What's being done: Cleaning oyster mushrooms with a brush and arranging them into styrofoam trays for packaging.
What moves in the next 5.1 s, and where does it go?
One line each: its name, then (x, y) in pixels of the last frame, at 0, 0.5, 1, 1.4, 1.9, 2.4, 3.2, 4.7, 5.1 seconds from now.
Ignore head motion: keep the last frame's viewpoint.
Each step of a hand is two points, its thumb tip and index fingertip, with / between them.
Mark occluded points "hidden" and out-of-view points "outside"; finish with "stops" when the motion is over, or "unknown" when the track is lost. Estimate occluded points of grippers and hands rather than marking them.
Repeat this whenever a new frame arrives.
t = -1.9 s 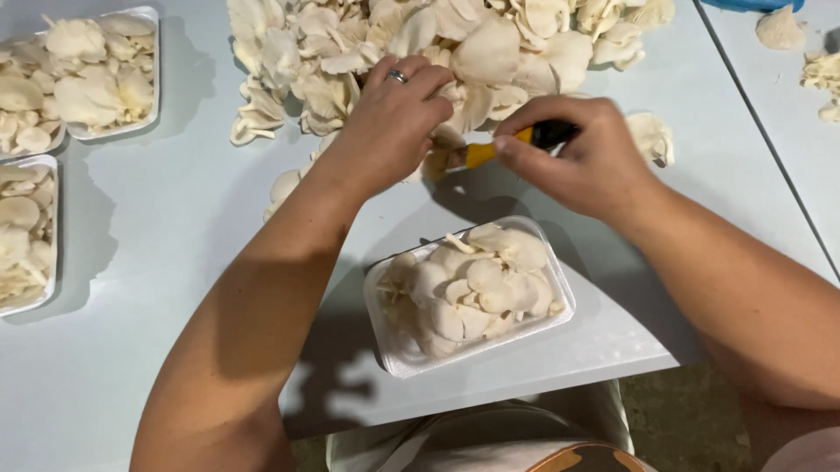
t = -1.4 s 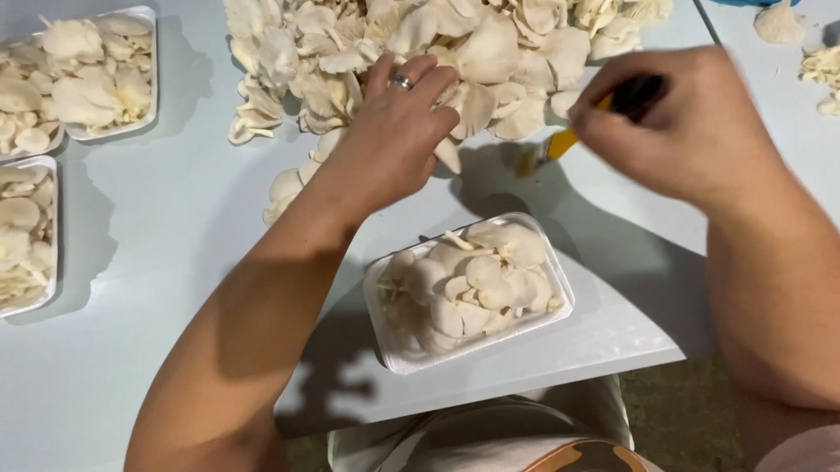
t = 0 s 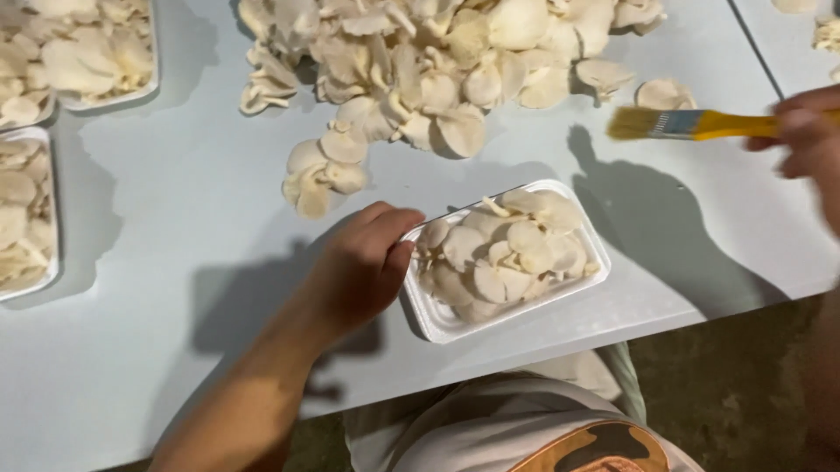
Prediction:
yellow-handled brush: (735, 126) (720, 156) (703, 190) (592, 167) (603, 181) hidden hidden (628, 55) (590, 43)
white styrofoam tray of mushrooms: (505, 260) (445, 286) (471, 303) (479, 300) (457, 294) (488, 268) (463, 240) (471, 236) (471, 236)
left hand: (395, 238)/(422, 226) (349, 258)/(383, 252) (377, 282)/(399, 281) (372, 272)/(410, 270) (352, 261)/(393, 260) (386, 247)/(414, 234) (364, 220)/(387, 200) (507, 117)/(529, 94) (198, 63)/(206, 47)

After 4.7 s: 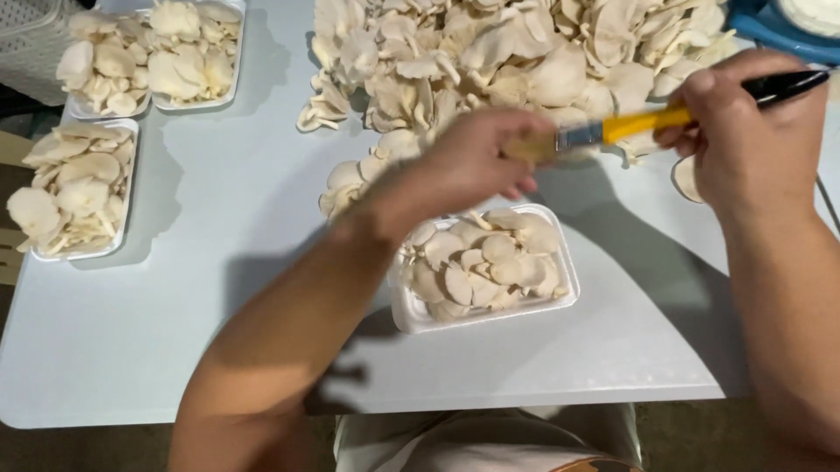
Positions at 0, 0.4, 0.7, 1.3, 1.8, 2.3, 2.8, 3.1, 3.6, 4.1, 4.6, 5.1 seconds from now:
yellow-handled brush: (650, 121) (610, 107) (544, 158) (538, 171) (549, 170) (529, 166) (554, 146) (537, 158) (534, 173) (555, 149) (525, 184) (557, 149)
round oyster mushroom: (377, 168) (377, 168) (377, 168) (377, 168) (381, 154) (428, 170) (418, 150) stops
left hand: (526, 162)/(550, 144) (267, 83)/(276, 71) (309, 124)/(320, 112) (379, 161)/(384, 144) (384, 162)/(376, 158) (422, 179)/(433, 139) (408, 168)/(415, 121) (409, 163)/(415, 118) (407, 156)/(420, 125) (400, 137)/(422, 139) (397, 134)/(408, 144) (399, 135)/(413, 132)
right hand: (703, 78)/(712, 93) (639, 105)/(637, 103) (561, 175)/(559, 158) (552, 191)/(552, 174) (568, 183)/(564, 166) (578, 166)/(557, 154) (597, 152)/(579, 141) (577, 163)/(559, 149) (567, 188)/(555, 169) (587, 157)/(574, 142) (573, 195)/(552, 175) (594, 145)/(577, 136)

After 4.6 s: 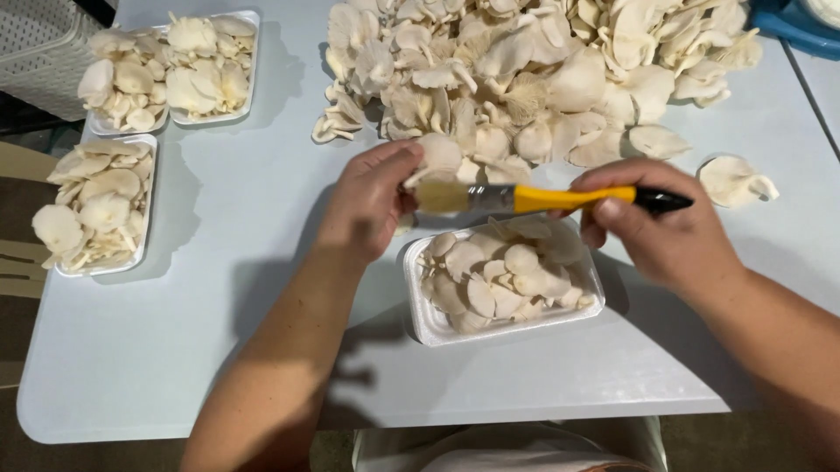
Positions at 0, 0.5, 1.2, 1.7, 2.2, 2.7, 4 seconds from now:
yellow-handled brush: (551, 198) (583, 161) (554, 192) (579, 171) (578, 160) (605, 142) (634, 112)
round oyster mushroom: (437, 156) (439, 159) (460, 170) (453, 175) (447, 168) (442, 155) hidden
left hand: (418, 148)/(429, 157) (421, 149)/(433, 145) (443, 166)/(456, 159) (456, 206)/(472, 163) (443, 170)/(461, 159) (441, 168)/(455, 151) (590, 299)/(593, 258)
right hand: (603, 209)/(580, 188) (622, 157)/(604, 147) (597, 194)/(580, 179) (635, 169)/(612, 156) (615, 158)/(598, 151) (659, 137)/(638, 130) (672, 105)/(665, 108)

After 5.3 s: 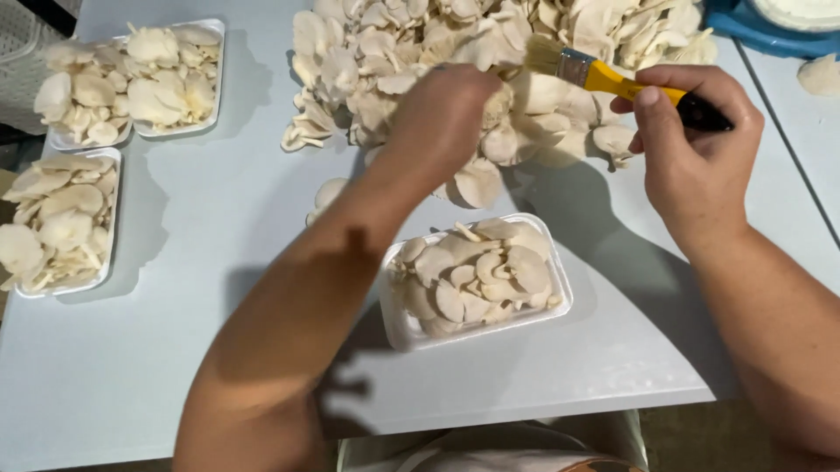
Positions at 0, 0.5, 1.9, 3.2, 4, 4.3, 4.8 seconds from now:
yellow-handled brush: (619, 85) (624, 80) (506, 195) (546, 147) (557, 149) (513, 199) (556, 141)
fan-shaped oyster mushroom: hidden (447, 65) (411, 208) (404, 179) (389, 173) (403, 180) (420, 207)
left hand: (463, 101)/(492, 95) (440, 95)/(445, 55) (409, 252)/(427, 197) (390, 206)/(396, 164) (374, 190)/(376, 156) (383, 195)/(388, 168) (410, 225)/(422, 198)
right hand: (644, 84)/(638, 82) (658, 88)/(649, 81) (552, 202)/(530, 184) (593, 141)/(571, 137) (595, 142)/(577, 138) (562, 201)/(540, 183) (590, 131)/(576, 130)

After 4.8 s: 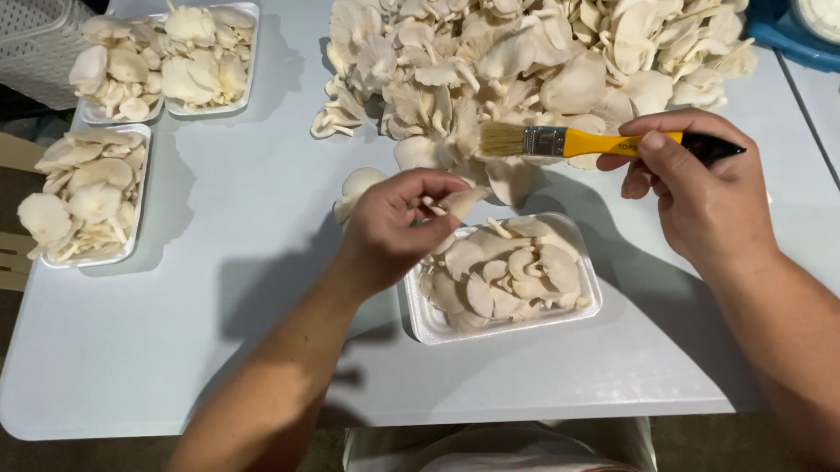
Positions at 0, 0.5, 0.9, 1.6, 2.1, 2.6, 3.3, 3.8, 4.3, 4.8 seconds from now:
yellow-handled brush: (604, 143) (601, 146) (599, 149) (600, 148) (600, 148) (599, 149) (602, 147) (599, 152) (562, 191) (595, 155)
fan-shaped oyster mushroom: (459, 202) (461, 221) (433, 270) (456, 320) (461, 323) (453, 307) stops
small oyster mushroom: hidden hidden hidden (394, 216) (394, 216) (394, 216) (394, 216) (399, 213) (446, 187) (436, 176)
left hand: (452, 220)/(464, 193) (448, 231)/(468, 220) (439, 270)/(435, 279) (416, 306)/(412, 304) (440, 321)/(439, 312) (435, 309)/(428, 295) (330, 169)/(340, 161) (365, 222)/(364, 228) (424, 198)/(420, 191) (410, 182)/(408, 179)
right hand: (642, 135)/(626, 133) (637, 139)/(625, 136) (634, 140)/(623, 137) (634, 140)/(623, 136) (632, 139)/(622, 137) (633, 140)/(621, 138) (635, 139)/(624, 137) (632, 143)/(620, 139) (617, 194)/(589, 177) (637, 153)/(615, 146)

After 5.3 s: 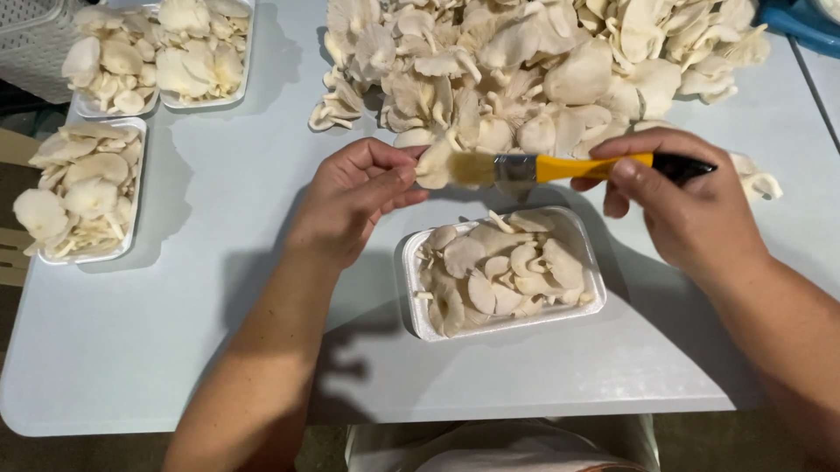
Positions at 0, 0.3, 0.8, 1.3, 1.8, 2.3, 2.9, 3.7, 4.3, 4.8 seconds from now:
yellow-handled brush: (575, 168) (600, 146) (577, 170) (606, 138) (603, 142) (602, 144) (603, 144) (593, 151) (557, 182) (593, 153)
small oyster mushroom: (436, 165) (439, 165) (452, 181) (472, 223) (453, 250) (456, 252) stops
oyster mushroom cluster: (361, 193) (361, 193) (361, 193) (361, 193) (361, 193) (361, 193) (361, 193) (377, 180) (446, 195) (424, 167)
left hand: (413, 177)/(408, 173) (418, 183)/(422, 179) (424, 187)/(436, 192) (446, 221)/(450, 236) (409, 253)/(433, 259) (414, 253)/(424, 266) (379, 200)/(389, 200) (369, 170)/(373, 165) (420, 196)/(427, 174) (401, 170)/(403, 151)
right hand: (615, 167)/(596, 155) (640, 143)/(622, 133) (622, 161)/(600, 153) (647, 123)/(631, 128) (640, 128)/(624, 131) (640, 129)/(625, 131) (640, 132)/(627, 131) (637, 145)/(618, 138) (608, 186)/(585, 168) (642, 149)/(617, 142)

